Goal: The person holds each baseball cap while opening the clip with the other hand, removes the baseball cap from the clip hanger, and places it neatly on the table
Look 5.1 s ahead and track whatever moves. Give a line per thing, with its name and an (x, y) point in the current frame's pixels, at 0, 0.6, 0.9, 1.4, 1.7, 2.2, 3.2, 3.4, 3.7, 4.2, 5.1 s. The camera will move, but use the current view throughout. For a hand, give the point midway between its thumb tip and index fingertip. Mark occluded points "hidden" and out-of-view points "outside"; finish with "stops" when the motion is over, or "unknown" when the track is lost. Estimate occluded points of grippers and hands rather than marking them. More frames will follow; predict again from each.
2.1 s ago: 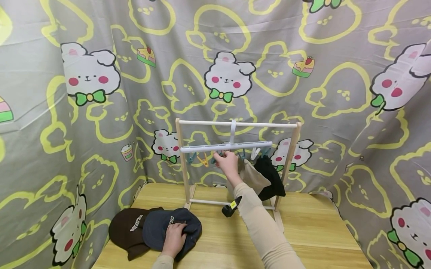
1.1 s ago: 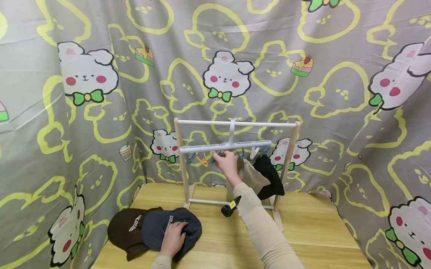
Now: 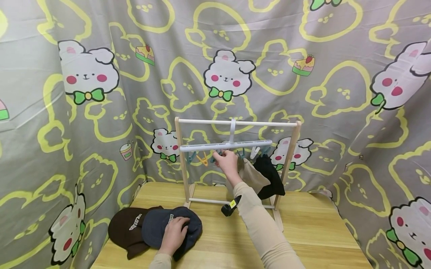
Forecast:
left hand: (188, 225) (189, 224) (189, 225) (189, 223) (190, 221) (192, 220) (194, 218) (196, 217) (196, 216) (196, 214) (202, 204)
right hand: (216, 156) (215, 156) (216, 155) (215, 154) (214, 153) (212, 153) (215, 153) (217, 152) (219, 152) (224, 152) (234, 150)

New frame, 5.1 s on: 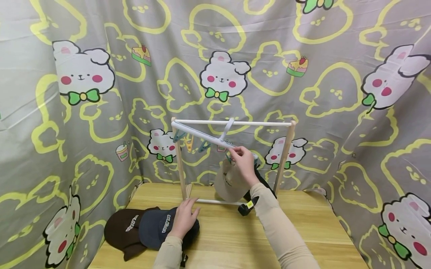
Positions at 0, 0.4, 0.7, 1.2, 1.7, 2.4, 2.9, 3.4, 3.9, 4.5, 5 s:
beige baseball cap: (231, 182) (231, 182) (231, 182) (231, 182) (231, 182) (231, 182) (231, 182) (227, 188) stops
left hand: (199, 204) (202, 201) (204, 200) (208, 196) (210, 194) (212, 193) (214, 191) (217, 187) (221, 183) (224, 180) (224, 180)
right hand: (231, 150) (234, 152) (233, 153) (230, 155) (228, 156) (227, 157) stops

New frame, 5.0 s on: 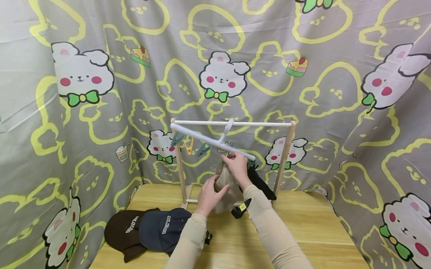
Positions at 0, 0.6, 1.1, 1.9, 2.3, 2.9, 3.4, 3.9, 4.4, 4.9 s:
beige baseball cap: (223, 190) (220, 189) (218, 190) (217, 191) (216, 191) (215, 191) (213, 191) stops

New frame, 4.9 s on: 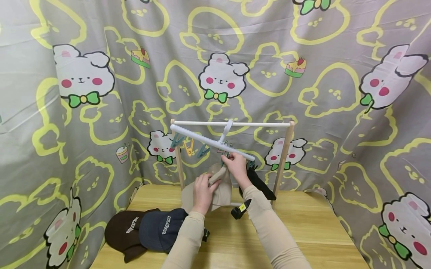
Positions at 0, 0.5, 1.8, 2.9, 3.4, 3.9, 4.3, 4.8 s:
beige baseball cap: (211, 191) (211, 192) (209, 192) (207, 193) (207, 194) (206, 194) (204, 197) (202, 201)
left hand: (217, 180) (217, 180) (216, 181) (214, 183) (214, 183) (213, 184) (212, 188) (212, 191)

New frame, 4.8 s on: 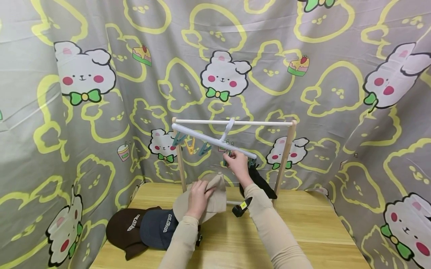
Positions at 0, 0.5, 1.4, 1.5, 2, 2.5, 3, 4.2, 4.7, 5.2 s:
beige baseball cap: (203, 200) (202, 203) (201, 208) (201, 209) (201, 212) (200, 215) (201, 217) (201, 221) (202, 223) (203, 225)
left hand: (213, 190) (213, 193) (213, 200) (213, 200) (213, 204) (213, 208) (215, 211) (216, 216) (217, 218) (218, 220)

